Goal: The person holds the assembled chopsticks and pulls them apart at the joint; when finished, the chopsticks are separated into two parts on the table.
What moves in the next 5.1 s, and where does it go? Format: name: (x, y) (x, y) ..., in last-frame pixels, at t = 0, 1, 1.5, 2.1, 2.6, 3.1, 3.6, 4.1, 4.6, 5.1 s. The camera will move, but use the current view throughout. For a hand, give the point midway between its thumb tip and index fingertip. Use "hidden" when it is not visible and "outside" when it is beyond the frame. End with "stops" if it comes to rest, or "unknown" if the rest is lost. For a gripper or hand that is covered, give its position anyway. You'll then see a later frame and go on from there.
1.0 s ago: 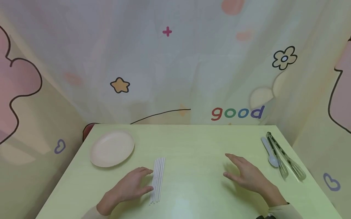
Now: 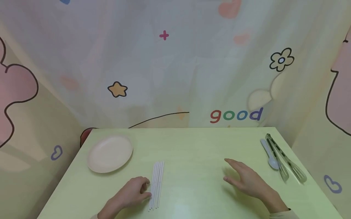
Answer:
white chopstick tip half: (151, 199) (150, 199) (150, 199) (144, 193) (141, 191) (137, 190) (136, 185) (141, 178) (145, 171) (150, 169)
white chopstick handle half: (154, 173) (153, 174) (153, 174) (152, 172) (150, 173) (147, 173) (152, 171) (158, 165) (165, 162) (170, 163)
left hand: (154, 184) (155, 188) (153, 188) (147, 187) (145, 186) (139, 187) (139, 182) (144, 175) (148, 169) (153, 166)

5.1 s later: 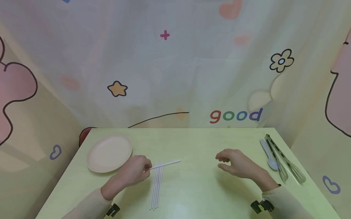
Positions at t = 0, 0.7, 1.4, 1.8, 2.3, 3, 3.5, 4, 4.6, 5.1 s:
white chopstick tip half: (150, 168) (161, 161) (168, 161) (171, 160) (174, 160) (176, 161) (175, 161) (176, 158) (147, 151) (153, 151)
white chopstick handle half: (170, 163) (181, 159) (188, 160) (192, 160) (195, 161) (196, 161) (195, 160) (195, 159) (223, 153) (218, 155)
left hand: (153, 166) (163, 159) (171, 158) (173, 157) (176, 157) (178, 159) (177, 159) (175, 156) (148, 149) (155, 149)
right hand: (217, 159) (207, 154) (197, 155) (194, 157) (192, 159) (194, 158) (194, 158) (195, 157) (221, 149) (215, 153)

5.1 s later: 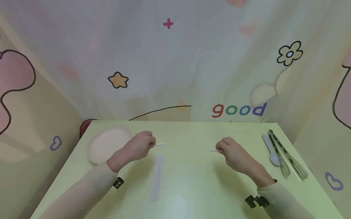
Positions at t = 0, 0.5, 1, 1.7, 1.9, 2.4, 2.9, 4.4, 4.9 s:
white chopstick tip half: (155, 145) (164, 146) (171, 153) (177, 156) (179, 157) (182, 158) (184, 161) (184, 166) (184, 166)
white chopstick handle half: (220, 151) (218, 156) (217, 162) (219, 169) (219, 171) (217, 177) (219, 184) (221, 190) (222, 193)
left hand: (156, 144) (166, 144) (172, 149) (177, 152) (180, 153) (182, 155) (184, 157) (183, 161) (184, 160)
right hand: (217, 149) (215, 153) (214, 158) (215, 164) (215, 166) (213, 172) (215, 179) (216, 185) (217, 188)

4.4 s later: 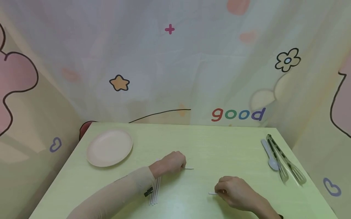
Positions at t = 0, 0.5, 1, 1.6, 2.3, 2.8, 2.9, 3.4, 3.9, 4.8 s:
white chopstick handle half: (220, 193) (221, 196) (220, 197) (221, 200) (221, 199) (220, 198) (220, 198) (221, 200) stops
left hand: (182, 164) (184, 163) (183, 164) (184, 164) (175, 160) (161, 162) (158, 162) (155, 176) (155, 183) (152, 184)

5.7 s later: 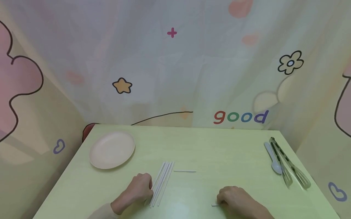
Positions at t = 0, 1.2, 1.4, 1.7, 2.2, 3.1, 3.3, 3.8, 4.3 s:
white chopstick tip half: (150, 194) (149, 186) (148, 185) (148, 182) (154, 177) (163, 170) (167, 169) (170, 168) (176, 162)
white chopstick handle half: (160, 173) (161, 167) (162, 167) (162, 164) (169, 161) (181, 156) (185, 156) (190, 159) (196, 159)
left hand: (153, 185) (151, 181) (151, 180) (151, 178) (157, 173) (166, 166) (169, 165) (172, 164) (177, 159)
right hand: (221, 199) (218, 199) (217, 198) (218, 193) (214, 183) (208, 171) (206, 167) (202, 164) (199, 159)

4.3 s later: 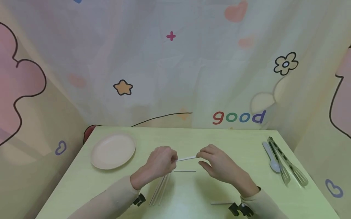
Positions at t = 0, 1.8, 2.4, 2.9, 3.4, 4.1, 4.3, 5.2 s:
white chopstick tip half: (175, 161) (155, 154) (166, 160) (170, 161) (174, 162) (180, 165) (181, 167) (184, 170)
white chopstick handle half: (195, 158) (238, 153) (223, 167) (223, 170) (223, 173) (225, 177) (227, 178) (228, 185)
left hand: (177, 158) (158, 152) (167, 157) (172, 159) (172, 160) (177, 163) (178, 164) (186, 165)
right hand: (198, 158) (230, 152) (219, 163) (218, 167) (218, 169) (220, 173) (222, 174) (223, 181)

